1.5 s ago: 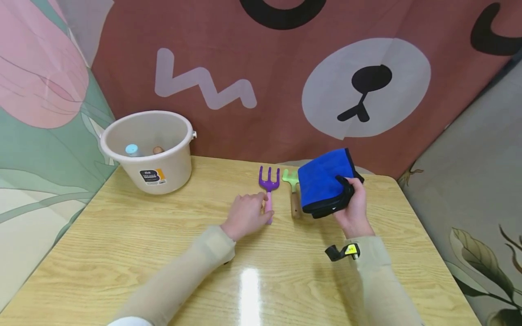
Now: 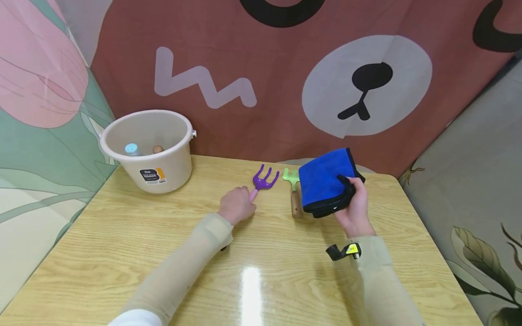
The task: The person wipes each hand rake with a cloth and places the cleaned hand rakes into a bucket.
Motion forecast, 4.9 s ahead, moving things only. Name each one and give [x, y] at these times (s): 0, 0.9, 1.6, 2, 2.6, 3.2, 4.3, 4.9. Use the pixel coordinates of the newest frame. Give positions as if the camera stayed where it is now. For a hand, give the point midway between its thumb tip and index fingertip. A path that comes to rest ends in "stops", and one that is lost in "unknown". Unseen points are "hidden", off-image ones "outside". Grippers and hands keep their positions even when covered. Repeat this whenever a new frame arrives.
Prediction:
purple hand rake with pink handle: [255, 191] [250, 188] [249, 183] [254, 182] [263, 181] [268, 181] [279, 183] [281, 184]
blue cloth with black trim: [329, 182] [330, 182] [329, 183] [328, 183] [328, 181] [329, 174] [306, 174] [302, 173]
left hand: [251, 203] [245, 195] [247, 192] [253, 190] [261, 190] [263, 192] [274, 195] [276, 196]
right hand: [347, 173] [348, 175] [347, 175] [347, 175] [347, 170] [343, 164] [304, 176] [295, 175]

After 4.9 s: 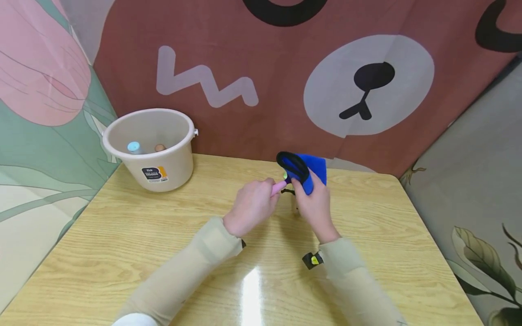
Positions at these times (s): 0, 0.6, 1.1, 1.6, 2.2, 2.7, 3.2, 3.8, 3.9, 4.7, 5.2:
blue cloth with black trim: [303, 172] [300, 176] [295, 177] [294, 178] [298, 175] [299, 173] [298, 174] [298, 177] [298, 178] [290, 182] [292, 179]
right hand: [296, 175] [295, 182] [294, 188] [293, 188] [294, 181] [297, 178] [302, 176] [296, 186] [296, 186] [289, 189] [294, 184]

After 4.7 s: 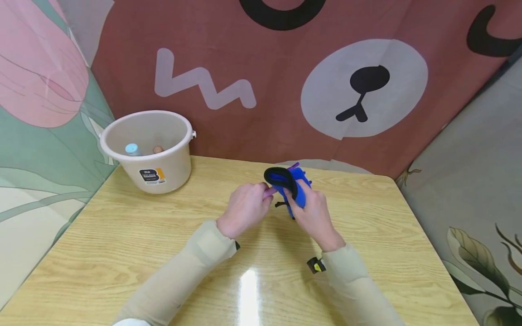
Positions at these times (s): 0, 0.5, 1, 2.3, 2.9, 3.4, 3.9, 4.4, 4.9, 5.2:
blue cloth with black trim: [288, 183] [289, 180] [294, 179] [294, 181] [299, 184] [311, 184] [328, 175] [335, 174] [324, 177] [320, 179]
right hand: [287, 191] [291, 186] [297, 180] [296, 182] [301, 183] [316, 175] [337, 167] [345, 164] [335, 162] [328, 165]

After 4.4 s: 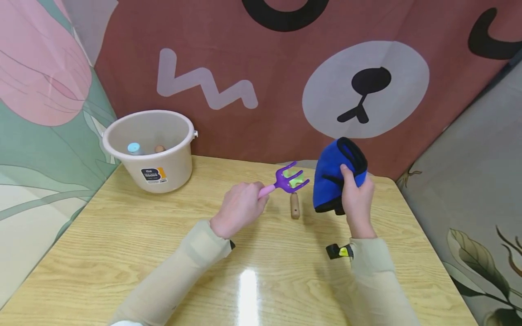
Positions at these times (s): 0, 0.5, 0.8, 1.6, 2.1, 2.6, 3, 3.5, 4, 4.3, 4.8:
purple hand rake with pink handle: [274, 186] [281, 185] [280, 186] [284, 182] [284, 180] [285, 176] [286, 178] [285, 177] [282, 179] stops
blue cloth with black trim: [336, 175] [325, 178] [321, 180] [311, 183] [305, 186] [295, 188] [288, 195] [286, 196] [292, 191] [298, 187] [312, 179]
left hand: [268, 198] [273, 198] [275, 198] stops
right hand: [346, 164] [336, 163] [329, 166] [324, 174] [319, 180] [302, 183] [289, 189] [288, 190] [304, 180] [312, 175] [323, 171]

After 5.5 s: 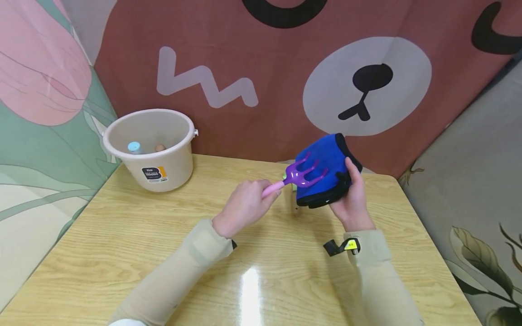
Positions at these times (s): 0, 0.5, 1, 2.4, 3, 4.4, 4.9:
purple hand rake with pink handle: [283, 183] [283, 183] [283, 182] [287, 179] [284, 180] [259, 168] [236, 149]
blue cloth with black trim: [326, 171] [323, 173] [315, 176] [292, 192] [302, 186] [316, 178] [318, 177]
left hand: [276, 198] [277, 199] [276, 198] [280, 193] [277, 195] [257, 181] [234, 159]
right hand: [343, 154] [337, 158] [330, 162] [301, 179] [318, 171] [332, 170] [334, 169]

